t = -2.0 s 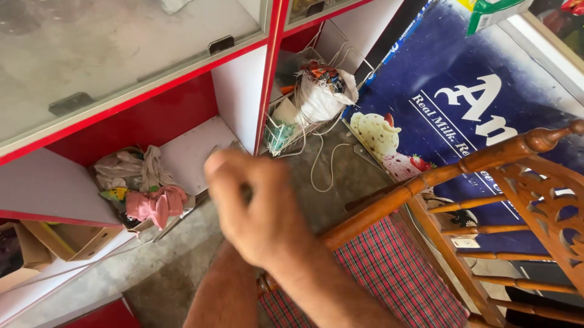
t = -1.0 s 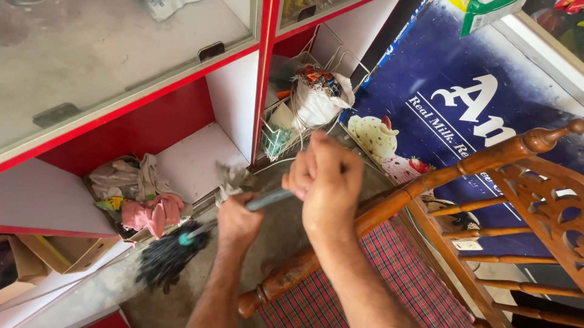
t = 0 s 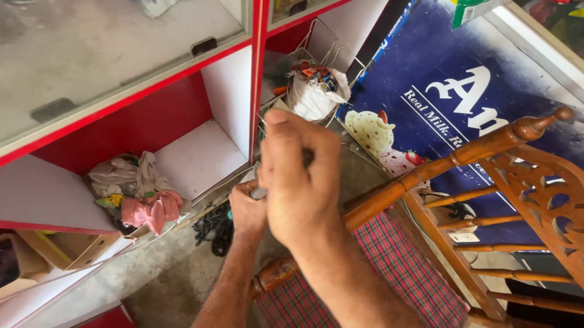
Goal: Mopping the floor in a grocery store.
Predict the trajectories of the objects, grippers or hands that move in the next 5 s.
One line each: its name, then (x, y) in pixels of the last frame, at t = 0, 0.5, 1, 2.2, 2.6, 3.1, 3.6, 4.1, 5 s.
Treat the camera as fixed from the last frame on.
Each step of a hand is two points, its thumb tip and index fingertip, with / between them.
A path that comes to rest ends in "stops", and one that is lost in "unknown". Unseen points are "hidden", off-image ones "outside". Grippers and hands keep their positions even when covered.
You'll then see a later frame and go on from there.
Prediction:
mop with grey handle and black string head: (239, 211) (314, 160) (308, 163) (334, 223) (254, 255) (193, 321) (195, 306) outside (291, 232)
left hand: (281, 184)/(271, 187) (301, 159)/(311, 157) (321, 142)/(313, 143) (346, 185)/(335, 188) (278, 230)/(256, 226) (245, 249)/(244, 245) (257, 258)/(258, 252) (153, 282)/(153, 272) (346, 203)/(322, 187)
right hand: (275, 116)/(274, 166) (282, 176)/(290, 187) (332, 81)/(318, 88) (268, 228)/(274, 252) (318, 158)/(327, 210) (208, 240)/(192, 268) outside outside (327, 176)/(311, 205)

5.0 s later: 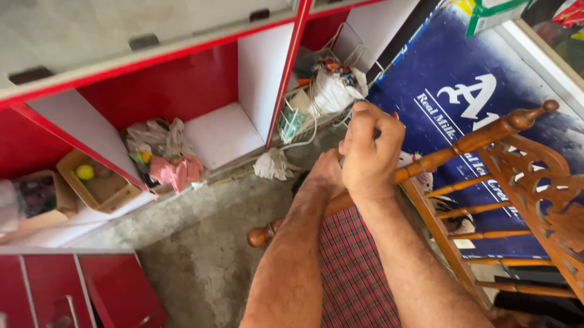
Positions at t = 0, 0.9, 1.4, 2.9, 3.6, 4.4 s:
mop with grey handle and black string head: (321, 175) (194, 270) (171, 295) (166, 301) (155, 300) (161, 298)
left hand: (362, 168)/(343, 158) (235, 210)/(237, 191) (222, 234)/(215, 202) (228, 244)/(216, 210) (235, 254)/(218, 214) (236, 256)/(220, 217)
right hand: (360, 111)/(347, 133) (94, 195)/(141, 238) (74, 232)/(122, 253) (82, 272)/(120, 277) (84, 281)/(125, 286) (93, 279)/(132, 292)

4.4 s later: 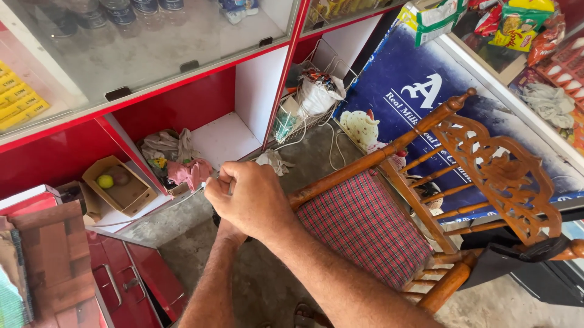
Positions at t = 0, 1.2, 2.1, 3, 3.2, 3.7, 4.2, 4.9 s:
left hand: (268, 202)/(253, 176) (257, 198)/(250, 186) (254, 195)/(248, 191) (254, 196)/(248, 200) (254, 197)/(247, 200) (252, 194)/(247, 197) (253, 192)/(251, 192) (267, 184)/(260, 185)
right hand: (208, 182)/(227, 193) (207, 170)/(218, 193) (222, 165)/(225, 196) (228, 161)/(232, 193) (228, 165)/(231, 194) (228, 164)/(227, 193) (233, 167)/(217, 165) (245, 167)/(234, 180)

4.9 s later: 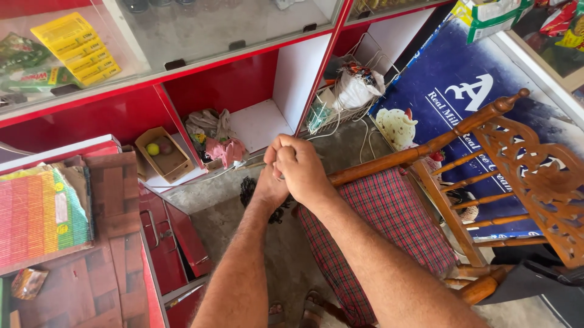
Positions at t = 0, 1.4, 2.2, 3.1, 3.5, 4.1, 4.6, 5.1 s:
mop with grey handle and black string head: (263, 190) (261, 190) (278, 184) (227, 205) (244, 198) (248, 203) (260, 186) (277, 175)
left hand: (300, 171)/(293, 172) (299, 169)/(294, 174) (313, 162)/(307, 166) (268, 182)/(269, 183) (284, 181)/(282, 185) (290, 178)/(287, 177) (293, 169)/(282, 172) (307, 149)/(297, 156)
right hand: (283, 150)/(271, 161) (282, 146)/(276, 161) (291, 130)/(296, 151) (250, 146)/(254, 182) (271, 145)/(274, 168) (247, 164)/(256, 183) (269, 121)/(279, 141) (306, 83)/(310, 103)

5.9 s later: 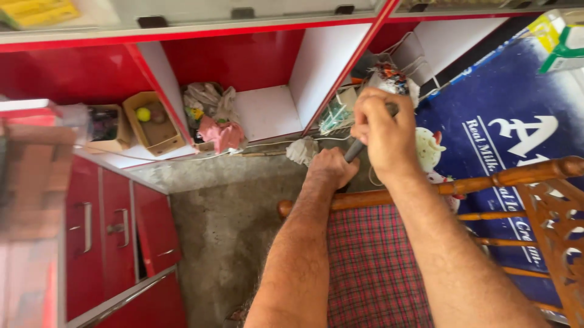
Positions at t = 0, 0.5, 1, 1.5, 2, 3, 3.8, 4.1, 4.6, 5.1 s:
mop with grey handle and black string head: (345, 159) (203, 223) (173, 287) outside outside outside outside outside outside outside
left hand: (356, 158)/(339, 157) (260, 188)/(243, 185) (235, 234)/(221, 234) (240, 284)/(220, 279) outside outside outside outside outside outside
right hand: (361, 105)/(362, 125) (252, 118)/(255, 149) (193, 228)/(201, 270) outside outside outside outside outside outside outside

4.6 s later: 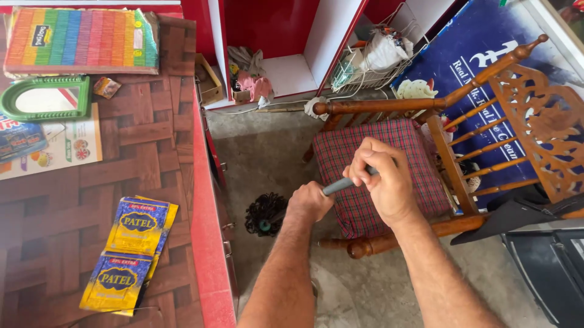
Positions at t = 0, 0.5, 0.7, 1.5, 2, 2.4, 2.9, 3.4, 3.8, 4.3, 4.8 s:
mop with grey handle and black string head: (299, 203) (292, 218) (287, 232) (273, 256) (257, 241) (253, 239) (256, 245) (256, 248) (256, 248) (258, 249) (271, 255)
left hand: (333, 193)/(320, 194) (317, 208)/(314, 207) (317, 219)/(313, 226) (306, 244)/(302, 248) (300, 243)/(288, 241) (296, 240)/(287, 243) (298, 249)/(291, 250) (300, 248)/(288, 247) (300, 249)/(289, 247) (301, 252)/(291, 250) (307, 254)/(301, 251)
right hand: (368, 152)/(371, 174) (322, 157)/(328, 190) (309, 180)/(314, 209) (298, 216)/(298, 245) (266, 202)/(269, 233) (262, 198)/(264, 232) (272, 209)/(273, 241) (272, 214)/(278, 248) (272, 215)/(279, 251) (273, 216)/(280, 253) (309, 222)/(300, 250)

